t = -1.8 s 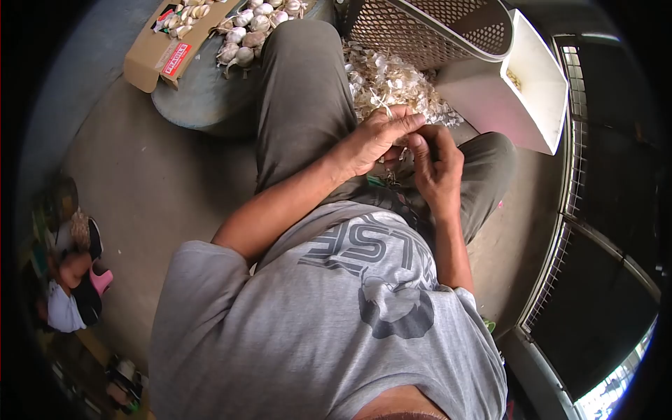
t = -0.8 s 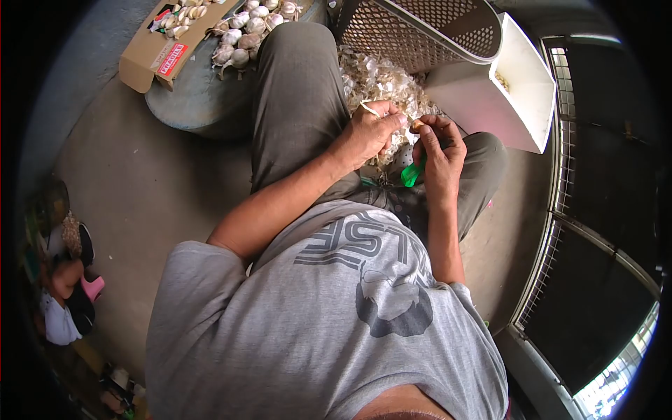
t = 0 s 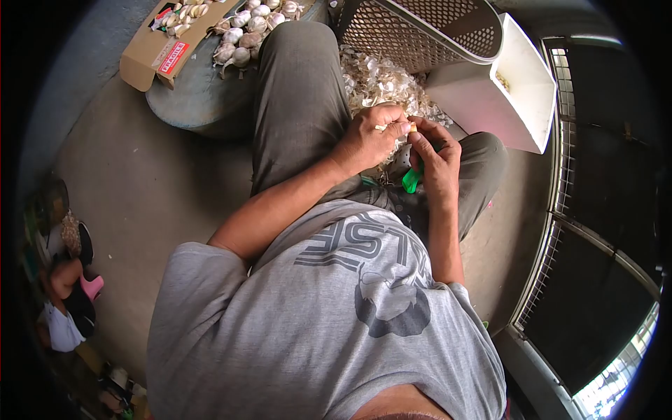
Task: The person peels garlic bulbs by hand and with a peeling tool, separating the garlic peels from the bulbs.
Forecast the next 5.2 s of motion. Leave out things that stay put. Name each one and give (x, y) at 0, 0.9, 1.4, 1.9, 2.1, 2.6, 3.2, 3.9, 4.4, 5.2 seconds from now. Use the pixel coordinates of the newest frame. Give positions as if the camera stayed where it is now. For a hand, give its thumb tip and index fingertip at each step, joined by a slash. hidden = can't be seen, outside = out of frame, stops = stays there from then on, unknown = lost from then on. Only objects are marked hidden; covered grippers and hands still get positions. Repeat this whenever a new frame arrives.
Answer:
green-handled knife: (417, 170) (419, 172) (418, 170) (420, 168) (417, 168) (417, 168) (413, 173) (422, 170) (448, 136) (420, 166)
partial garlic bulb with stem: (386, 128) (392, 127) (389, 120) (396, 130) (397, 129) (385, 122) (376, 115) (385, 119) (383, 111) (403, 121)
garlic clove: (413, 127) (413, 128) (413, 128) (428, 125) (418, 126) (408, 128) (411, 132) (413, 130) (442, 16) hidden
left hand: (409, 125)/(400, 129) (406, 126)/(402, 126) (406, 122)/(403, 121) (409, 136)/(405, 133) (410, 135)/(406, 132) (404, 138)/(398, 135) (405, 121)/(405, 130) (406, 128)/(404, 126) (393, 120)/(398, 105) (407, 101)/(405, 124)
right hand: (411, 133)/(412, 124) (412, 134)/(415, 124) (411, 132)/(413, 126) (430, 124)/(429, 122) (419, 127)/(421, 125) (411, 132)/(414, 124) (417, 132)/(412, 127) (419, 131)/(417, 129) (444, 84)/(444, 71) (412, 121)/(412, 130)

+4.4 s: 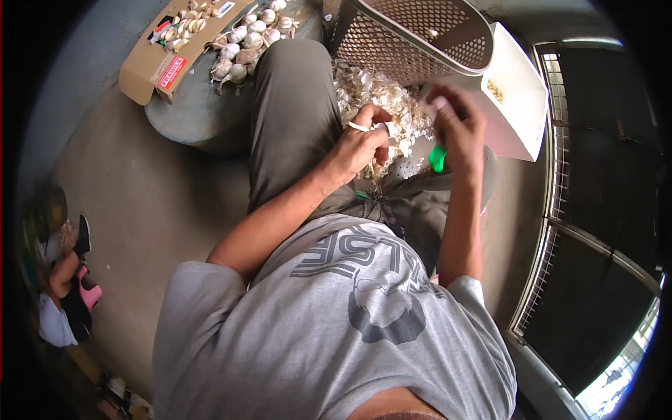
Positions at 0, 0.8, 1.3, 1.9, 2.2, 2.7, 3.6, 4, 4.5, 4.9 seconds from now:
green-handled knife: (438, 151) (411, 181) (398, 190) (396, 191) (408, 189) (427, 185) (415, 183) (410, 182) (410, 177) (413, 175)
partial garlic bulb with stem: (375, 128) (395, 138) (391, 140) (382, 143) (373, 149) (367, 151) hidden hidden hidden hidden
garlic clove: hidden hidden hidden hidden hidden hidden (395, 132) (399, 135) (410, 131) (414, 132)
left hand: (385, 137)/(390, 122) (398, 119)/(397, 140) (401, 126)/(389, 145) (387, 111)/(381, 133) (372, 96)/(371, 125) (364, 94)/(370, 131) (396, 111)/(403, 137) (401, 122)/(397, 139) (402, 125)/(401, 137) (401, 131)/(399, 135)
right hand: (434, 100)/(434, 87) (403, 138)/(403, 146) (389, 148)/(395, 159) (379, 152)/(385, 159) (368, 161)/(378, 160) (375, 175)/(374, 168) (391, 139)/(396, 128) (395, 141)/(400, 140) (412, 134)/(414, 135) (413, 135)/(415, 132)

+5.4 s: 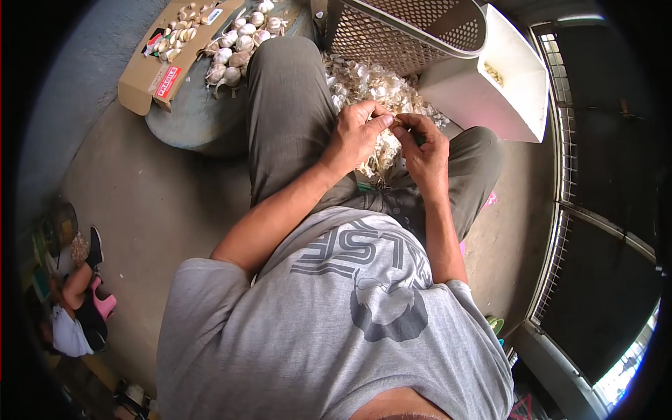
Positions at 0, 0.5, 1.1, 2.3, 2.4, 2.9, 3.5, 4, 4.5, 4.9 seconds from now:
green-handled knife: hidden hidden (406, 164) hidden hidden (397, 169) (419, 168) (451, 123) (416, 157) (394, 177)
garlic clove: hidden hidden hidden hidden hidden (382, 121) (403, 125) (445, 93) hidden hidden
left hand: (392, 118)/(391, 125) (397, 117)/(394, 124) (387, 109)/(391, 121) (383, 100)/(381, 115) (378, 97)/(377, 111) (380, 98)/(382, 115) (381, 106)/(380, 112) (390, 110)/(377, 96) (373, 89)/(374, 95) (373, 85)/(377, 83)
right hand: (396, 129)/(400, 120) (397, 130)/(401, 120) (401, 123)/(400, 121) (386, 125)/(389, 118) (380, 121)/(383, 114) (376, 123)/(382, 112) (404, 129)/(402, 123) (452, 97)/(445, 87) (382, 119)/(384, 99) (372, 142)/(371, 115)

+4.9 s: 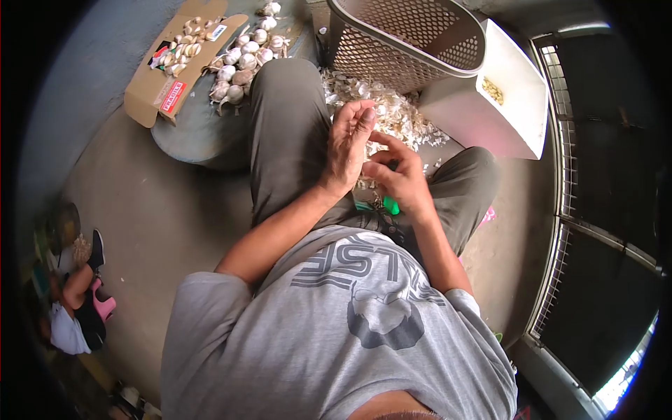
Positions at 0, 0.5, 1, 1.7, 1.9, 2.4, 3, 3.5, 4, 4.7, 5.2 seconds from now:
green-handled knife: (390, 199) (426, 188) (341, 102) (222, 111) (206, 114) stops
pink mesh sack of garlic: (488, 215) (488, 215) (488, 215) (488, 215) (488, 215) (488, 215) (488, 215) (488, 215) (488, 215) (450, 214) (447, 211)
left hand: (368, 112)/(373, 108) (379, 118)/(388, 117) (358, 122)/(352, 102) (222, 111)/(207, 104) (324, 93)/(319, 65) (454, 120)/(434, 83) (449, 115)/(436, 80) (468, 94)/(469, 93) (415, 120)/(405, 114) (390, 185)/(388, 175) (379, 184)/(377, 174)
right hand: (368, 166)/(367, 139) (417, 136)/(419, 120) (426, 130)/(437, 95) (386, 179)/(385, 161) (382, 177)/(397, 129) (468, 114)/(424, 89) (469, 95)/(427, 72) (442, 85)/(437, 66) (500, 269)/(493, 264) (444, 218)/(442, 216) (444, 221)/(442, 220)

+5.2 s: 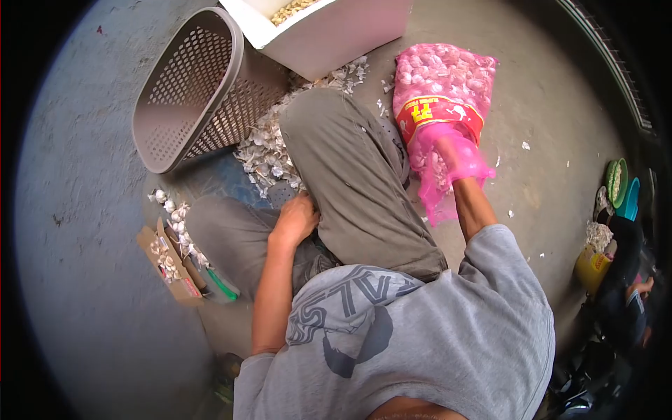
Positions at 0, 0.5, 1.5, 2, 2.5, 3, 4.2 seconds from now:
pink mesh sack of garlic: (441, 115) (440, 107) (439, 104) (437, 104) (437, 106) (435, 115) (264, 287)
left hand: (317, 211)/(312, 203) (317, 213)/(314, 204) (317, 214)/(321, 205) (321, 211)/(324, 204) (319, 212)/(319, 200) (319, 209)/(318, 202) (287, 211)/(276, 192)
right hand: (447, 130)/(446, 129) (444, 117)/(444, 117) (439, 111)/(439, 111) (437, 108)/(438, 108) (438, 116)/(439, 116) (449, 138)/(448, 136) (461, 248)/(458, 212)

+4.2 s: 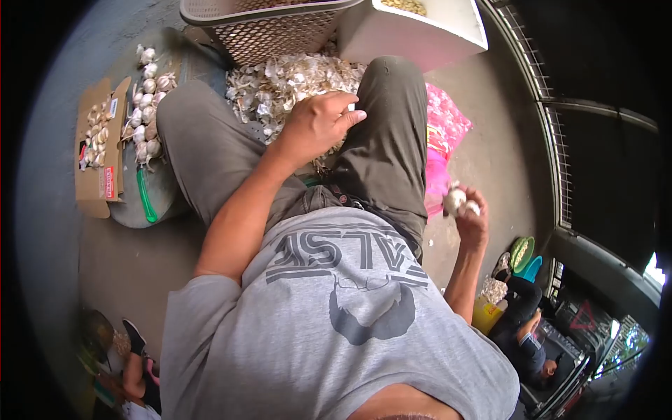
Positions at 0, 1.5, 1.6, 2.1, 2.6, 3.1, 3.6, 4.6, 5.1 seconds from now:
handful of white garlic bulbs: (460, 203) (283, 68) (280, 70) (283, 75) (290, 74) (282, 77) (295, 65) (288, 72) (278, 75)
left hand: (359, 118)/(356, 99) (268, 51)/(285, 58) (262, 52)/(281, 57) (268, 54)/(279, 64) (274, 56)/(281, 59) (273, 62)/(274, 67) (274, 59)/(279, 65) (264, 49)/(291, 60) (246, 55)/(279, 64)
right hand: (461, 211)/(459, 188) (288, 59)/(293, 56) (284, 60)/(292, 60) (281, 67)/(289, 63) (302, 39)/(305, 46) (275, 88)/(280, 67) (298, 73)/(298, 51) (285, 67)/(280, 66) (284, 68)/(290, 67)

